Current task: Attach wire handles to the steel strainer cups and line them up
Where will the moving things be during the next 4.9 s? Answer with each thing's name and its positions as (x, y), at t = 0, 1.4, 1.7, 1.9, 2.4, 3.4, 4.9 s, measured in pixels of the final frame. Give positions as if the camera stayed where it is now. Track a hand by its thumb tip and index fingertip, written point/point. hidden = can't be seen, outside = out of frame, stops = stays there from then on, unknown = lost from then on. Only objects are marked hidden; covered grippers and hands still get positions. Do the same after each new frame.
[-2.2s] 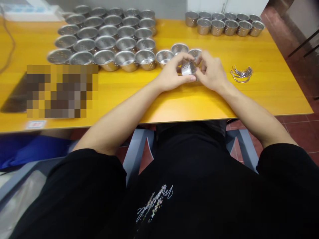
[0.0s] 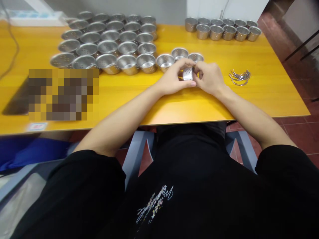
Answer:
steel strainer cup with wire handle: (188, 74) (189, 76) (186, 67) (184, 64) (205, 35) (188, 33) hidden
left hand: (196, 88)/(195, 67) (196, 89)/(196, 68) (192, 80)/(192, 57) (189, 73)/(189, 50) (192, 76)/(192, 64) (192, 84)/(192, 85) (193, 86)/(195, 86)
right hand: (187, 75)/(195, 76) (188, 78)/(196, 80) (191, 73)/(194, 72) (185, 82)/(190, 78) (203, 53)/(204, 53) (184, 42)/(185, 37) unknown

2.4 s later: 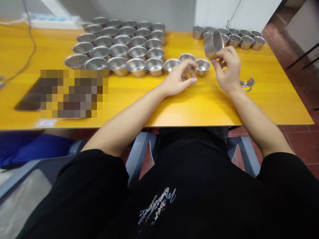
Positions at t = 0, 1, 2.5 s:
steel strainer cup with wire handle: (213, 44) (195, 40) hidden
left hand: (199, 81)/(198, 69) (197, 89)/(198, 89) (199, 90)/(200, 90)
right hand: (211, 60)/(211, 60) (191, 48)/(192, 44) unknown

